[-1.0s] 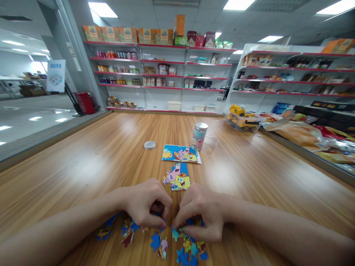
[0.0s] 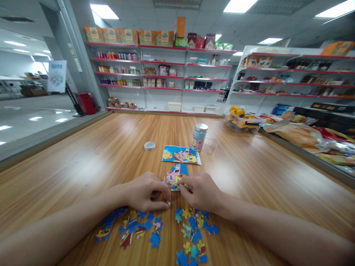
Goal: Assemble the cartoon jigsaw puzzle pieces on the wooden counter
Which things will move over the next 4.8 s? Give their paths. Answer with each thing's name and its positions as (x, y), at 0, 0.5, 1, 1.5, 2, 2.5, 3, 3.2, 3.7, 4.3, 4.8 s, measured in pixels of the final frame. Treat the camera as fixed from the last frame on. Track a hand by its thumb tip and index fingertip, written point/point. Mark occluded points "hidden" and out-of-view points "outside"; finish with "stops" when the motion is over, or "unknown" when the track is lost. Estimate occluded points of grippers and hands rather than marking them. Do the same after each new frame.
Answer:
pink patterned puzzle piece: (168, 202) (168, 193) (168, 190) (168, 187) (166, 184) (169, 183) (169, 183) (169, 184) stops
left hand: (168, 208)/(168, 204) (167, 199)/(167, 194) (166, 193)/(168, 188) (165, 190)/(166, 186) (167, 183)/(165, 181) (161, 180)/(170, 185) (161, 183)/(171, 188) (162, 183)/(172, 189) (163, 182)/(171, 189) (159, 181)/(172, 188) (157, 173)/(164, 182)
right hand: (183, 185)/(184, 191) (182, 187)/(180, 192) (183, 188)/(180, 192) (183, 189)/(185, 194) (183, 187)/(186, 194) (184, 180)/(180, 181) (184, 179)/(179, 181) (183, 180)/(180, 183) (181, 182)/(178, 183) (181, 182)/(177, 183) (185, 181)/(181, 185)

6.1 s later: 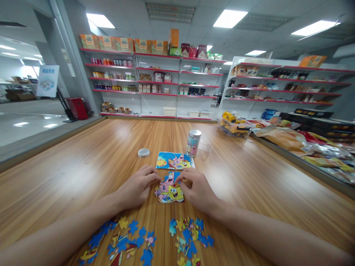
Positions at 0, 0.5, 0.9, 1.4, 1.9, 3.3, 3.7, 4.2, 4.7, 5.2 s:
blue and pink puzzle piece: (150, 239) (150, 239) (150, 239) (150, 239) (150, 239) (150, 239) (153, 233) stops
left hand: (151, 182)/(163, 183) (152, 182)/(164, 183) (153, 183)/(164, 183) (153, 183)/(164, 183) (150, 184)/(164, 177) (152, 242)/(163, 228) (154, 239)/(160, 237) (153, 242)/(161, 234) unknown
right hand: (183, 182)/(176, 185) (180, 185)/(174, 188) (178, 189)/(173, 192) stops

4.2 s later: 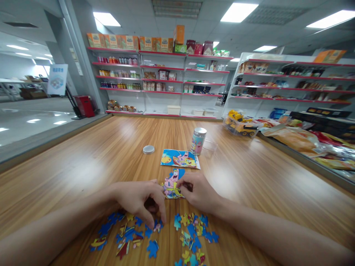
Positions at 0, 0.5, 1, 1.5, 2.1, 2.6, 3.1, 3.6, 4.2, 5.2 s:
blue and pink puzzle piece: (158, 226) (158, 226) (157, 227) (157, 227) (150, 179) (154, 172) (160, 171) (162, 170) (164, 171) (166, 173)

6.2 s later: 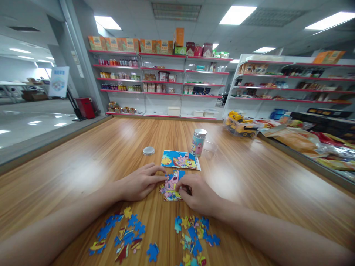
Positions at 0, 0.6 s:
left hand: (157, 183)/(172, 180) (157, 181)/(171, 173)

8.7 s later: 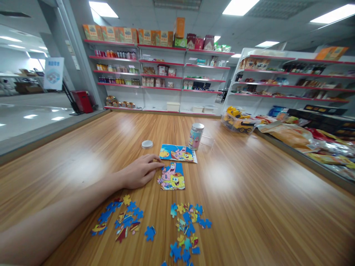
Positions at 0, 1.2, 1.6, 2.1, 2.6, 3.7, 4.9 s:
blue puzzle piece: (150, 233) (150, 233) (150, 233) (154, 234) (146, 177) (154, 203) (153, 202)
left hand: (155, 170)/(167, 166) (155, 171)/(167, 166) (154, 171)/(166, 166) (150, 233)/(157, 231) (144, 181)/(141, 178) (152, 210)/(147, 200) (162, 175)/(157, 177)

